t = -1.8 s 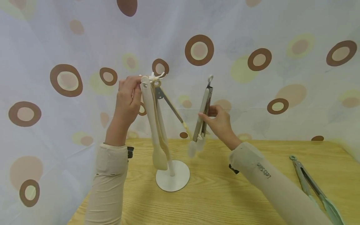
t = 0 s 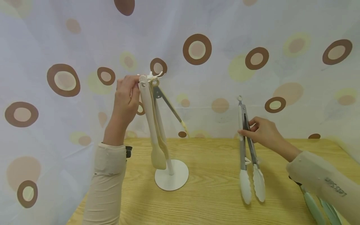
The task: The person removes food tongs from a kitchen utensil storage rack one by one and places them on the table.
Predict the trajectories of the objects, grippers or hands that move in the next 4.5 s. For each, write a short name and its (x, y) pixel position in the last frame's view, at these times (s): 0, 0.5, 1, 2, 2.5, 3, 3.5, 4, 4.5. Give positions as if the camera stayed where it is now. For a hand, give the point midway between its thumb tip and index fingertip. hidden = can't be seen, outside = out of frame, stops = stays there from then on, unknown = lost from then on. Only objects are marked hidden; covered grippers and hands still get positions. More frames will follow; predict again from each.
steel tongs with white tips: (247, 150) (260, 160) (268, 168) (277, 177) (276, 177) (276, 178) (275, 178) stops
right hand: (245, 129) (254, 137) (259, 144) (265, 154) (265, 157) (264, 159) (265, 161) (262, 159) (262, 159)

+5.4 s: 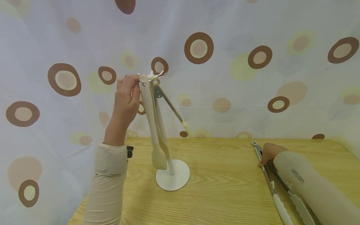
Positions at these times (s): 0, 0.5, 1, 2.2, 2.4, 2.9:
steel tongs with white tips: (276, 182) (273, 175) (270, 166) stops

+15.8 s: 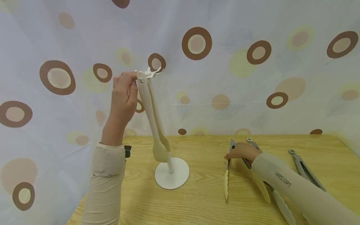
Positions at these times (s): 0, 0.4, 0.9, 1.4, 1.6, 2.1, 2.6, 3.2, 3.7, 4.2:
right hand: (232, 152) (232, 153) (232, 154) (232, 155) (232, 155) (232, 155) (232, 155) (231, 155) (228, 158) (204, 141)

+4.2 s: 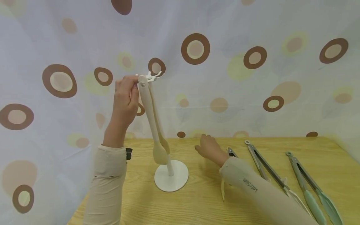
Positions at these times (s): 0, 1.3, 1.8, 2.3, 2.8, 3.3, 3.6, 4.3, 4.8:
right hand: (203, 143) (164, 127) (160, 125) (157, 128) (157, 129) (157, 129) (156, 128) (156, 131) (159, 131)

